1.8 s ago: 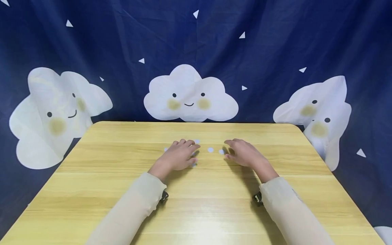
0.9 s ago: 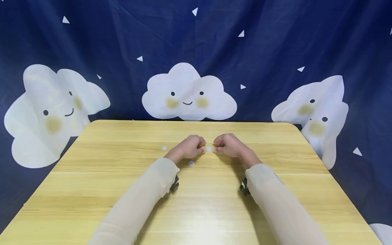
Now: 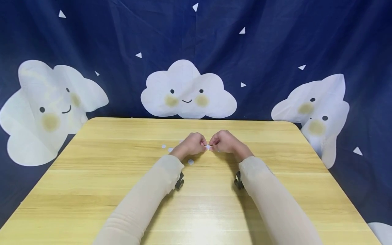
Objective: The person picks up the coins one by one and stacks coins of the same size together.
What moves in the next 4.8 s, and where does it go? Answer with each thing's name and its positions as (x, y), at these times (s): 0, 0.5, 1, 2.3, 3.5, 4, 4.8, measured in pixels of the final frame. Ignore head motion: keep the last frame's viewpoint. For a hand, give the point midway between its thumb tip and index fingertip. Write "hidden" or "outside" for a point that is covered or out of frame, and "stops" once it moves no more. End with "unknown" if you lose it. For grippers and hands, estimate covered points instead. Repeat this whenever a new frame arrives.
silver coin: (208, 147) (207, 150) (207, 155) (211, 168) stops
left hand: (205, 149) (204, 152) (203, 156) (207, 169) (187, 157) (184, 150) (188, 151)
right hand: (209, 149) (208, 151) (207, 156) (213, 170) stops

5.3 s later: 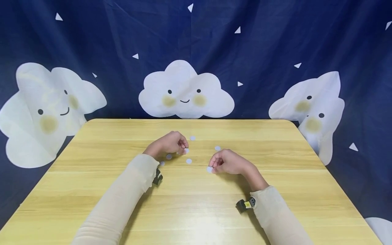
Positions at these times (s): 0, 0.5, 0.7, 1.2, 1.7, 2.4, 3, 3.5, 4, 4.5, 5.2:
silver coin: (186, 150) (187, 151) (187, 151) (188, 151) (187, 152) (189, 155) (195, 159) (201, 164) (207, 167) (209, 169) (210, 169)
left hand: (185, 151) (185, 152) (185, 152) (185, 152) (185, 151) (187, 155) (192, 158) (199, 164) (204, 166) (207, 169) (207, 169)

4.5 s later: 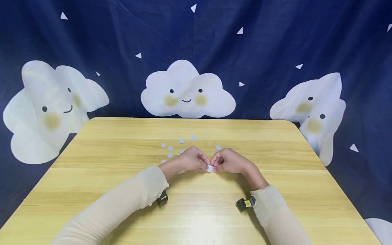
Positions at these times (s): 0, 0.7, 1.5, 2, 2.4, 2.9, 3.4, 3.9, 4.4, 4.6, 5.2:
left hand: (207, 168) (208, 168) (205, 171) (206, 171) (205, 169) (202, 162) (197, 152) (193, 142) (193, 137) stops

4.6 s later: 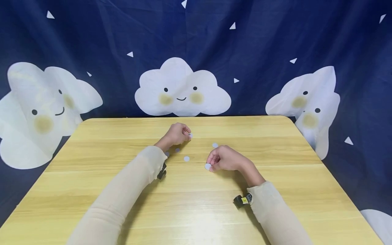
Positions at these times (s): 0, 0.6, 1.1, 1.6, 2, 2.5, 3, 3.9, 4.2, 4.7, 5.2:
silver coin: (190, 135) (190, 135) (190, 136) (190, 137) (190, 139) (192, 145) (193, 151) (202, 164) (205, 166) stops
left hand: (189, 136) (189, 135) (189, 138) (189, 138) (189, 139) (190, 144) (191, 151) (200, 164) stops

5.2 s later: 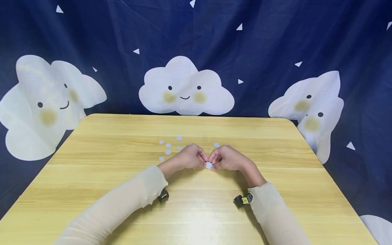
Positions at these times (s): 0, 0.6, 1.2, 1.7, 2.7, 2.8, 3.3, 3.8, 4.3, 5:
right hand: (210, 168) (210, 168) (210, 168) (211, 168) (217, 156) (218, 153) (218, 146) stops

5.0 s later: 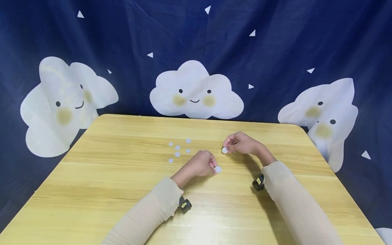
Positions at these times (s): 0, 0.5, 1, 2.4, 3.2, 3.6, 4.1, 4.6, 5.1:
silver coin: (225, 150) (223, 157) (223, 165) (218, 169) stops
right hand: (226, 150) (225, 156) (224, 165) (221, 167) (220, 172) stops

